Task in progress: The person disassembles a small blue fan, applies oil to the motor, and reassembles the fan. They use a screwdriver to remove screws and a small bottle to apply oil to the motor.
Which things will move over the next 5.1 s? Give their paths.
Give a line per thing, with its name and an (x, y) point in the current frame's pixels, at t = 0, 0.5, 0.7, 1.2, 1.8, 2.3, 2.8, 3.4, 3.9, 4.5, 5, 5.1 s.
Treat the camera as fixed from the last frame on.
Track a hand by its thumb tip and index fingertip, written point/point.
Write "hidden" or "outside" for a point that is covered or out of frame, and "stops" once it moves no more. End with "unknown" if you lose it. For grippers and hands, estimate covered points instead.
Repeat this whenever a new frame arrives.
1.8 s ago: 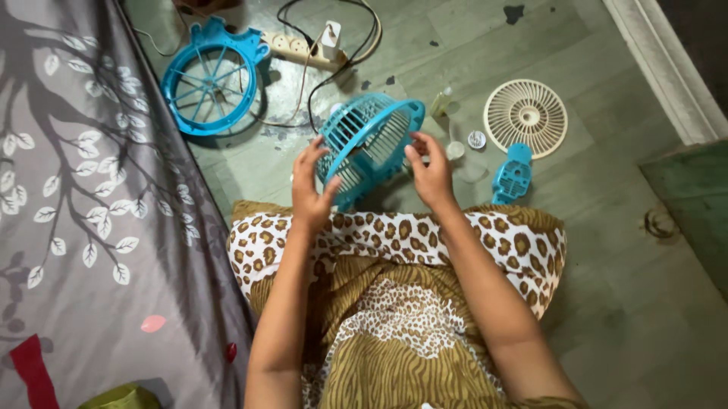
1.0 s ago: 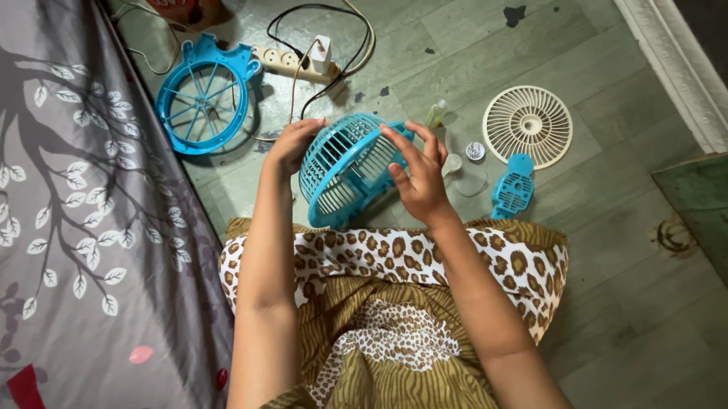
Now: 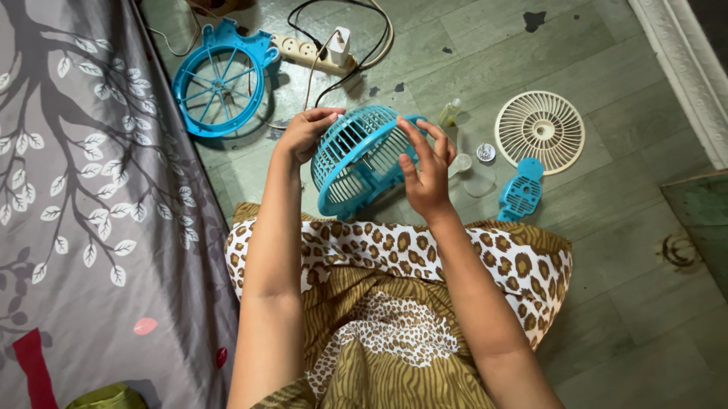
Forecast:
right hand: (399, 156)/(402, 123) (401, 155)/(401, 122) (400, 155)/(400, 123) (400, 153)/(400, 123) (400, 152)/(399, 122) (399, 153)/(398, 123) (400, 153)/(399, 123) (400, 153)/(399, 123) (405, 148)/(401, 120) (423, 206)/(440, 194) (427, 209)/(440, 195) (422, 213)/(436, 201)

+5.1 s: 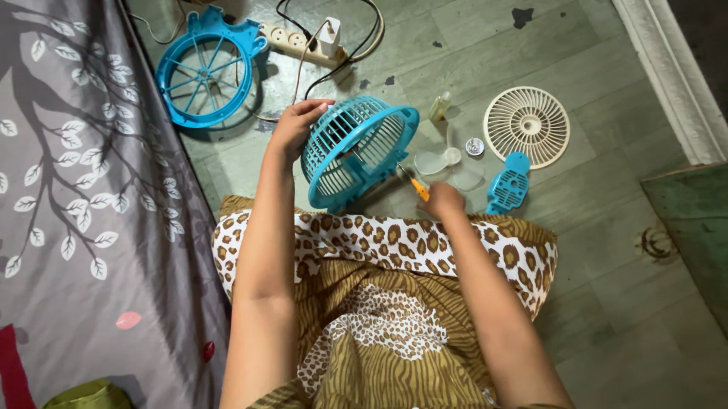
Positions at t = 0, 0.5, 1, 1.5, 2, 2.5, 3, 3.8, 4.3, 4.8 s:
blue fan housing with motor: (357, 151) (358, 152) (358, 154) (359, 155) (360, 154) (359, 154) (360, 156) (371, 156) (369, 163) (364, 169)
orange-handled screwdriver: (420, 189) (436, 185) (471, 168) (433, 156) (437, 179) (396, 181) (386, 179) (424, 184) (423, 176) (409, 172)
left hand: (326, 106)/(333, 104) (325, 106)/(332, 105) (326, 107)/(332, 106) (328, 109)/(333, 108) (316, 103)/(327, 105) (334, 195)/(305, 153) (326, 186)/(322, 159) (325, 162)/(326, 163) (323, 168)/(324, 165) (322, 172)/(302, 161)
right hand: (419, 206)/(433, 194) (434, 191)/(444, 182) (490, 157)/(487, 158) (417, 153)/(426, 152) (437, 172)/(437, 164) (392, 187)/(398, 174) (382, 185)/(390, 173) (424, 180)/(427, 178) (421, 173)/(426, 169) (405, 175)/(416, 162)

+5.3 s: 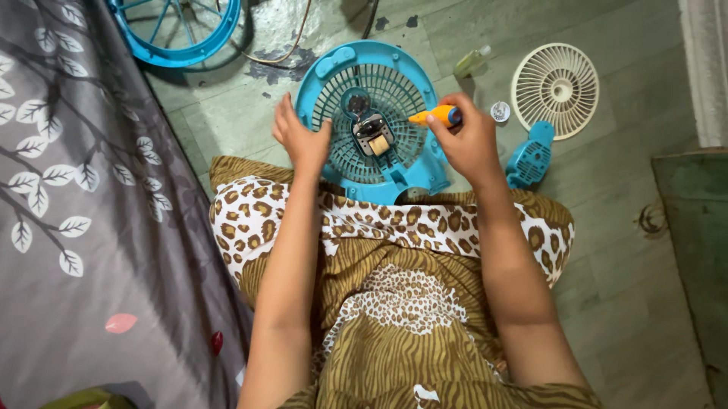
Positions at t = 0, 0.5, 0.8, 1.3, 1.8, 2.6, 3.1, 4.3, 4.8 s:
orange-handled screwdriver: (435, 116) (419, 118) (416, 117) (414, 115) (417, 116) (415, 115) (411, 116) hidden (389, 115)
left hand: (329, 120)/(288, 91) (368, 144)/(380, 129) (369, 145)/(379, 133) (366, 150)/(381, 132) (365, 158)/(379, 134) stops
right hand: (430, 116)/(441, 105) (413, 118)/(423, 106) (410, 117)/(422, 107) (406, 117)/(418, 105) (412, 115)/(422, 105) (410, 114)/(422, 104) (403, 120)/(415, 104) (388, 127)/(401, 108) (386, 126)/(396, 109)

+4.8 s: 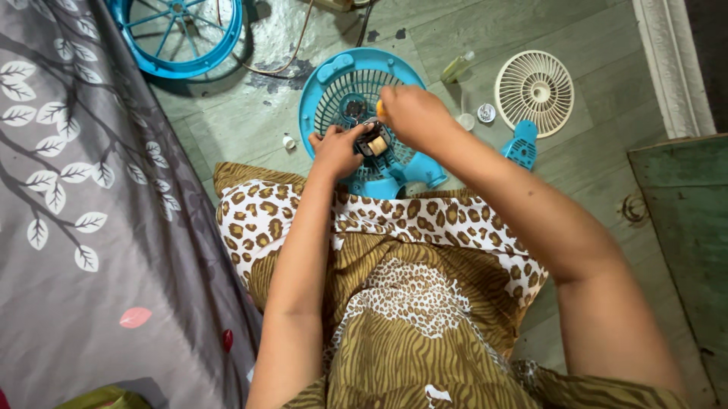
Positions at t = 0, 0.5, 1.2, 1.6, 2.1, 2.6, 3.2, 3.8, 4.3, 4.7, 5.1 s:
left hand: (357, 161)/(369, 128) (358, 159)/(368, 127) (358, 159)/(369, 127) (358, 160)/(369, 127) (359, 159)/(370, 126) (388, 119)/(382, 82) (388, 117)/(392, 96) stops
right hand: (379, 120)/(388, 103) (378, 127)/(377, 115) (390, 108)/(396, 98) (385, 109)/(395, 89) (385, 118)/(376, 105) (391, 114)/(376, 96) (393, 111)/(380, 103) (387, 110)/(388, 87) (387, 111)/(390, 91) (389, 110)/(378, 97) (390, 106)/(380, 93)

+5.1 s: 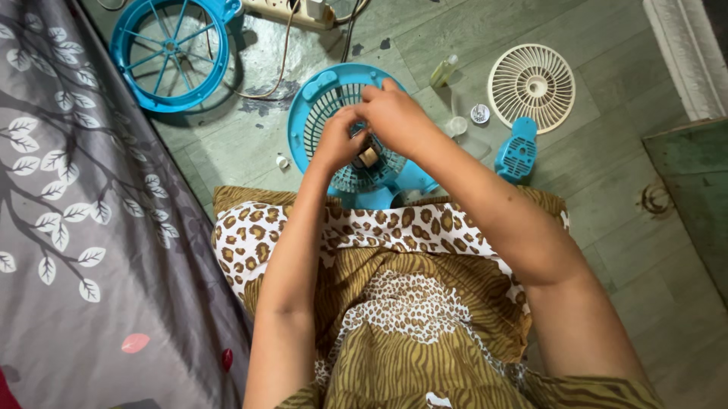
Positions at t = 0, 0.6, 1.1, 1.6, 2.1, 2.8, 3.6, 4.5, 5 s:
right hand: (370, 125)/(358, 113) (372, 131)/(366, 109) (363, 131)/(367, 107) (367, 132)/(366, 114) (374, 130)/(361, 110) (372, 125)/(369, 97) (375, 123)/(369, 90) (368, 124)/(368, 88) (362, 125)/(363, 93)

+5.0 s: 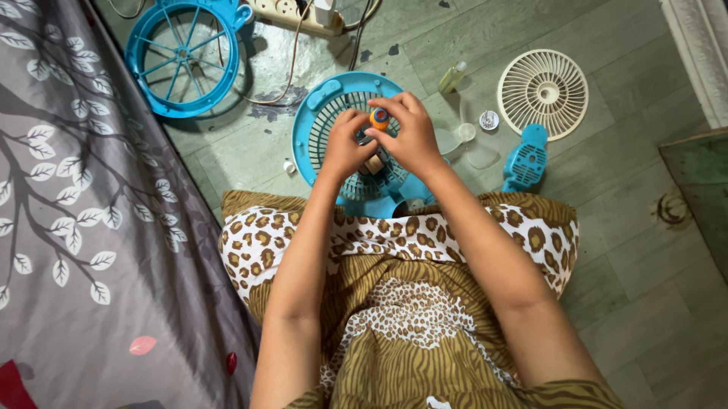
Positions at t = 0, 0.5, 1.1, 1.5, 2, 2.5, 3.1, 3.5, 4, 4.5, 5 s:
orange-handled screwdriver: (379, 119) (380, 113) (378, 121) (367, 115) (360, 119) (338, 119) (302, 131) (305, 129) (318, 129) stops
left hand: (374, 137)/(374, 118) (376, 138)/(374, 115) (376, 136)/(374, 119) (380, 133)/(368, 117) (380, 131)/(363, 122) (363, 124)/(342, 119) (328, 131)/(310, 132) (330, 130)/(314, 132) (341, 132)/(323, 130) stops
right hand: (370, 132)/(371, 100) (380, 127)/(377, 93) (372, 129)/(375, 89) (390, 127)/(383, 102) (378, 147)/(381, 136) (378, 149)/(380, 141) (382, 152)/(376, 144) stops

